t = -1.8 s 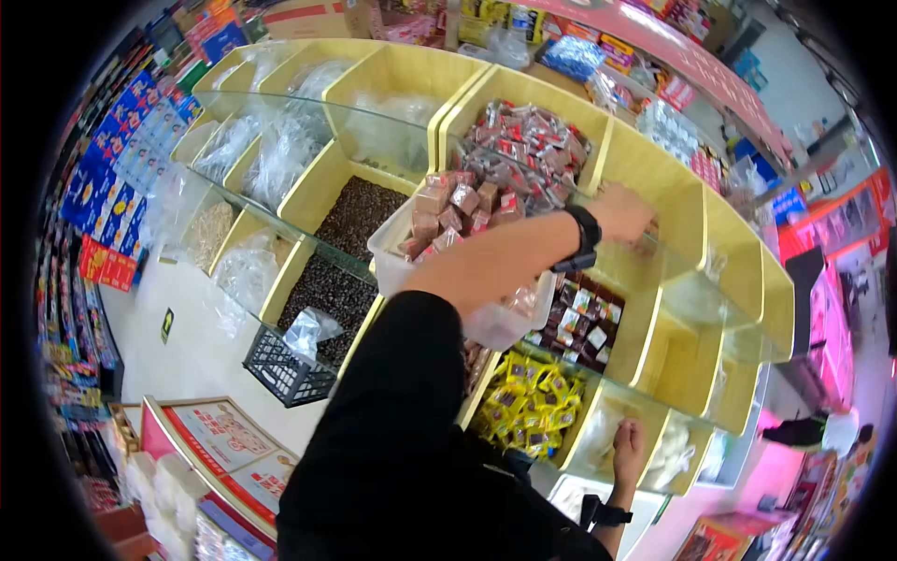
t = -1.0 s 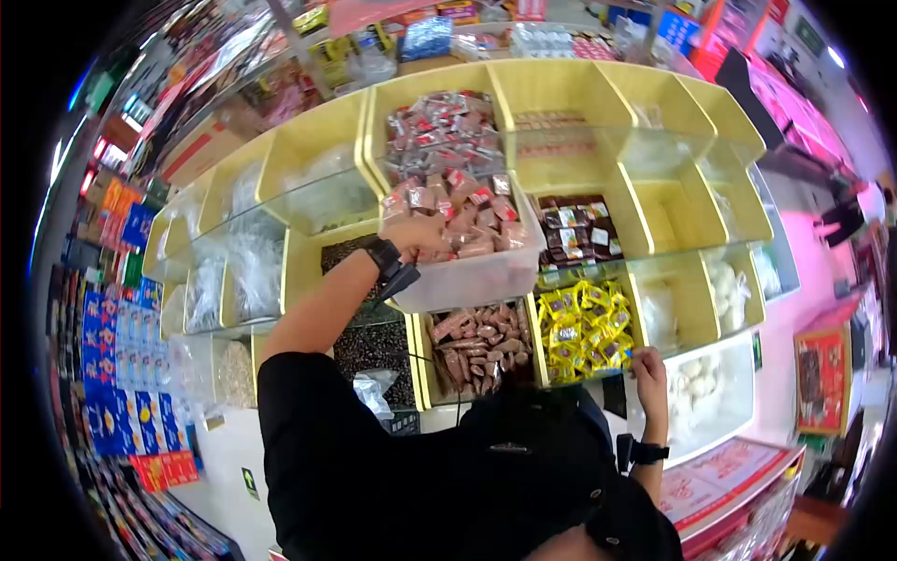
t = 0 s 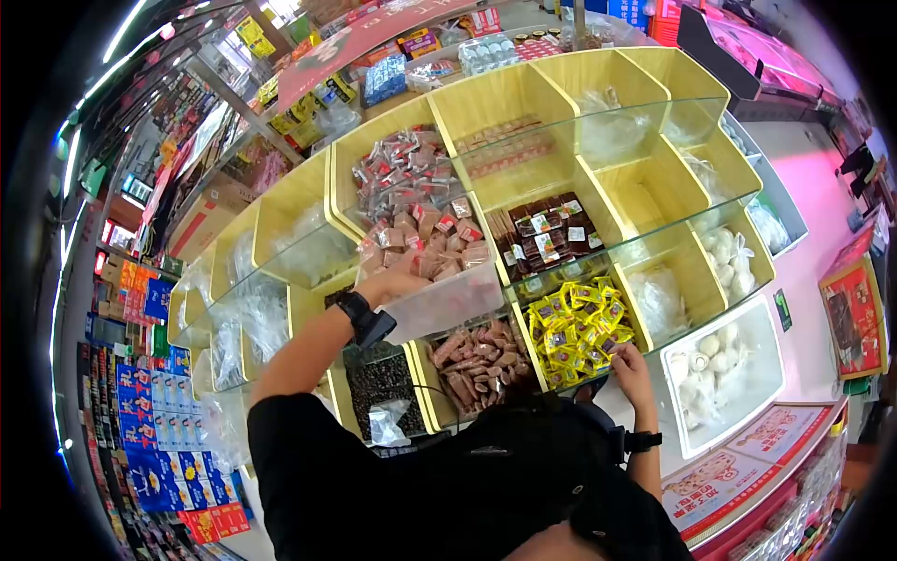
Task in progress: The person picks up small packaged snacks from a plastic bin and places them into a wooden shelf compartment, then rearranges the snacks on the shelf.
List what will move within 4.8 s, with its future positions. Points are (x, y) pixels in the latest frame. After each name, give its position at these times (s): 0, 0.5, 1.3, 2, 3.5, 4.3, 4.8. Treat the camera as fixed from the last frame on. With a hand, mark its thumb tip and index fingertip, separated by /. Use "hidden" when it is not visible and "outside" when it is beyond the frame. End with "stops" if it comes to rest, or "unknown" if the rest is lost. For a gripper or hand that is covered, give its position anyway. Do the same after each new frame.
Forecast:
brown snack block in clear wrapper with red label: hidden hidden (428, 236) (426, 248) (434, 247) (439, 243) (456, 257)
left hand: (434, 290)/(425, 257) (394, 250)/(396, 221) (416, 279)/(404, 211) (420, 276)/(410, 248) (403, 283)/(393, 243) (434, 274)/(414, 235) (441, 278)/(427, 242)
right hand: (613, 358)/(612, 353) (599, 340)/(596, 337) (424, 247)/(423, 218) (430, 262)/(424, 239) (431, 255)/(424, 237) (446, 224)/(450, 216) (459, 265)/(459, 245)

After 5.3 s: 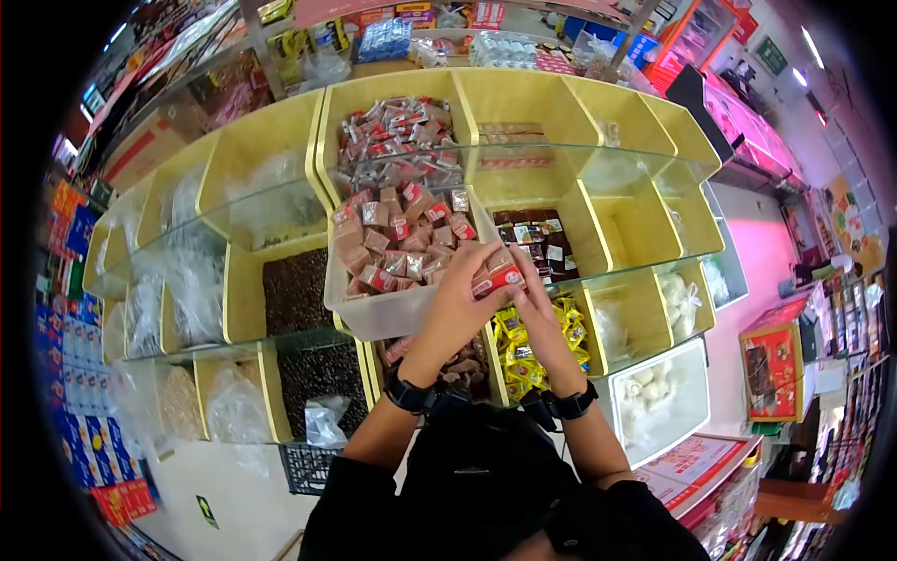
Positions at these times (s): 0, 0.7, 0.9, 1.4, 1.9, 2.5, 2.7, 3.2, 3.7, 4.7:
brown snack block in clear wrapper with red label: (485, 279) (544, 121) (515, 130) (491, 145) (488, 156) (498, 124) (501, 117) stops
brown snack block in clear wrapper with red label: (505, 268) (561, 125) (541, 133) (543, 134) (529, 131) (511, 126) hidden hidden hidden hidden
left hand: (507, 290)/(499, 244) (546, 120)/(542, 102) (519, 126)/(516, 113) (488, 149)/(486, 146) (482, 165)/(478, 160) (496, 136)/(501, 119) (498, 129)/(503, 109) (497, 123)/(499, 103) stops
right hand: (514, 290)/(514, 247) (575, 119)/(573, 112) (549, 127)/(549, 133) (554, 132)/(558, 144) (553, 134)/(556, 142) (517, 133)/(511, 130) (523, 130)/(516, 128) (522, 130)/(516, 126) (533, 145)/(529, 140) (535, 164)/(524, 146)

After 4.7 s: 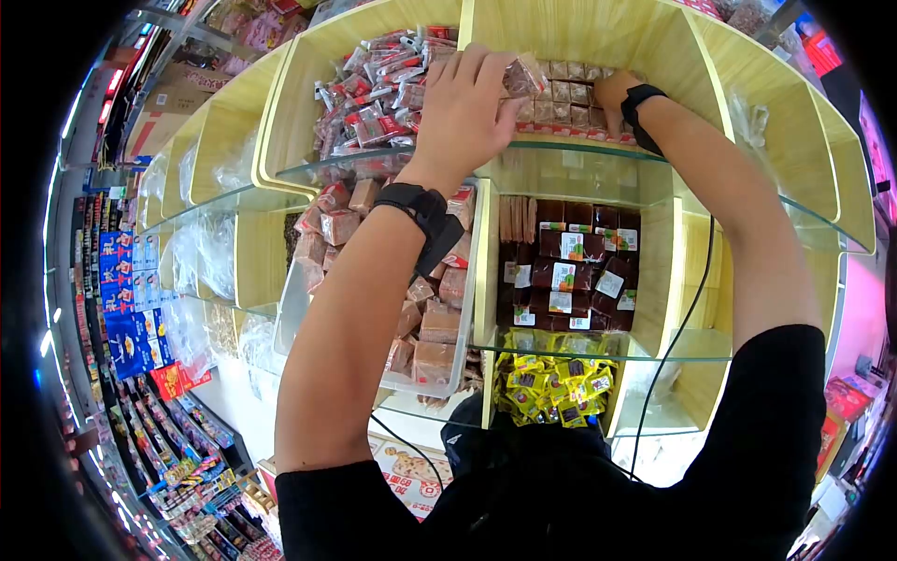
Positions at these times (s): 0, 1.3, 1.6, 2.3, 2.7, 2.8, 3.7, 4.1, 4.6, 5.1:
right hand: (624, 139)/(616, 103) (619, 137)/(585, 69) (553, 149)/(513, 127) (517, 125)/(500, 95) (518, 129)/(513, 85) (516, 129)/(511, 84) (617, 85)/(612, 78) (622, 76)/(615, 69) (621, 84)/(612, 70) (618, 84)/(602, 65)

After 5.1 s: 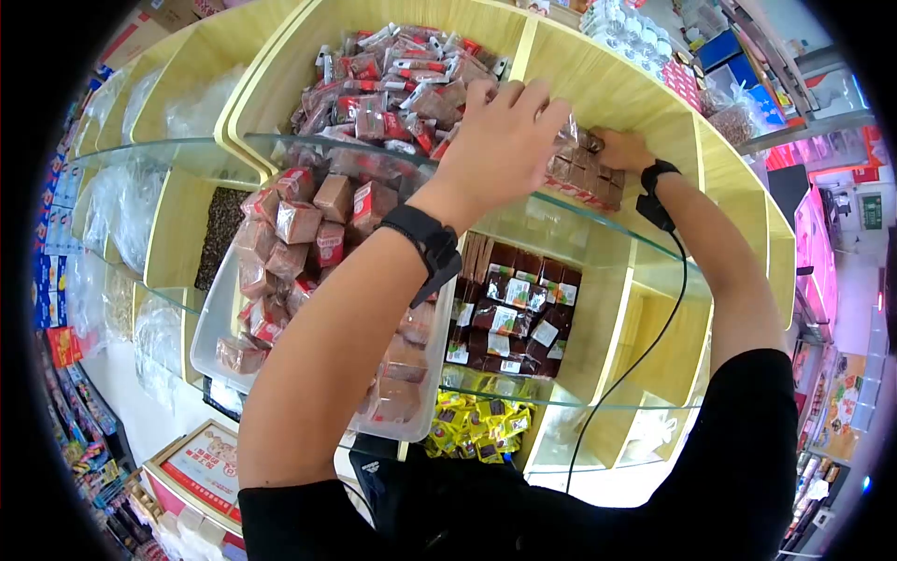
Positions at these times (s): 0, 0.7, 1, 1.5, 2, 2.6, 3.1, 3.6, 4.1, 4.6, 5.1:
right hand: (602, 154)/(592, 131) (612, 147)/(610, 144) (605, 155)/(608, 139) (604, 151)/(605, 137) (597, 156)/(592, 135) (595, 180)/(591, 137) (578, 182)/(589, 129) (578, 192)/(589, 132) (585, 199)/(571, 129) (602, 208)/(609, 147) (590, 199)/(587, 130)

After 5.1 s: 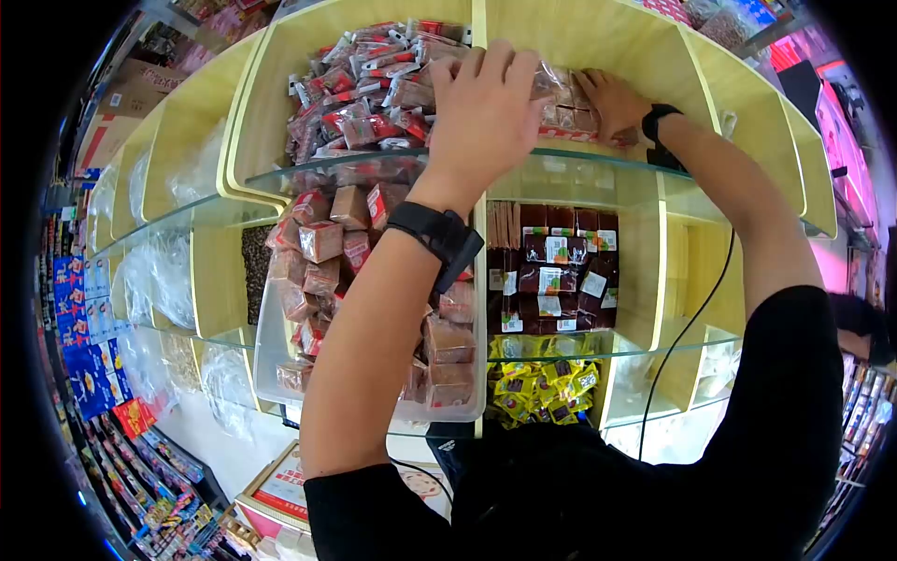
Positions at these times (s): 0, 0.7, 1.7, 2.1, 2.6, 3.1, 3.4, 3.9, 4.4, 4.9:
right hand: (604, 139)/(579, 70) (600, 141)/(574, 71) (509, 124)/(509, 72) (536, 132)/(515, 76) (523, 133)/(517, 75) (505, 136)/(507, 91) (524, 128)/(512, 91) (629, 153)/(619, 122) (611, 145)/(612, 122) (559, 137)/(572, 117)

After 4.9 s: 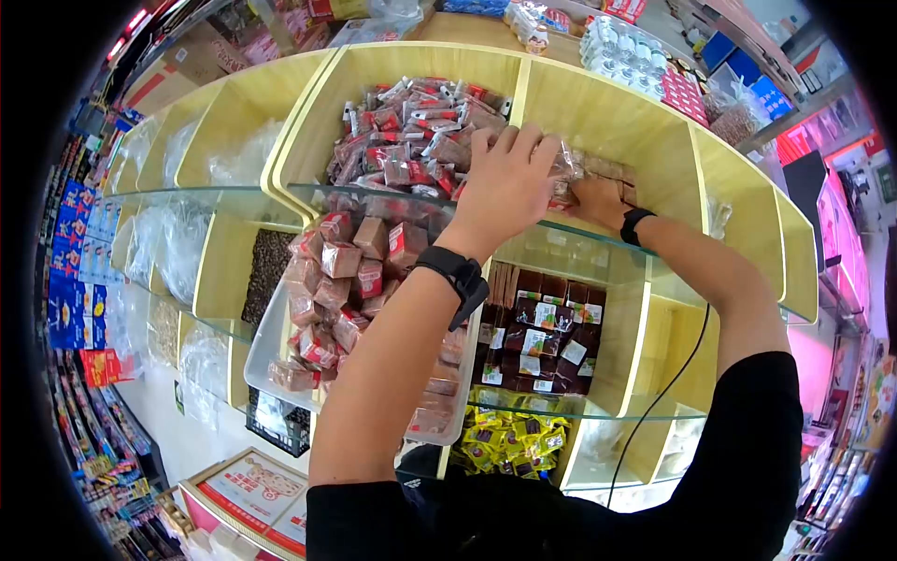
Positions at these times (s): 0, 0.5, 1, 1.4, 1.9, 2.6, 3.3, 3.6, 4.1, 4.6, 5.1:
brown snack block in clear wrapper with red label: (563, 164) (560, 158) (562, 154) (563, 156) (551, 150) (555, 190) (548, 148) (570, 132) (564, 106) (597, 65) (591, 59)
brown snack block in clear wrapper with red label: hidden hidden hidden hidden (602, 156) (575, 103) (574, 98) (567, 80) (542, 57) (539, 71) hidden
left hand: (549, 178)/(555, 141) (546, 177)/(553, 136) (553, 176)/(558, 138) (552, 176)/(559, 134) (552, 176)/(570, 154) (571, 193)/(562, 176) (567, 123)/(555, 111) (594, 92)/(555, 82) (562, 68)/(531, 62) (559, 87)/(536, 69) (566, 172)/(550, 152)
right hand: (566, 214)/(580, 197) (559, 209)/(573, 194) (525, 233)/(526, 213) (529, 231)/(530, 218) (597, 132)/(575, 153) (593, 98)/(567, 90) (575, 68)/(553, 59) (586, 53)/(566, 47) (560, 135)/(545, 68) (601, 49)/(582, 72) (597, 43)/(576, 68)

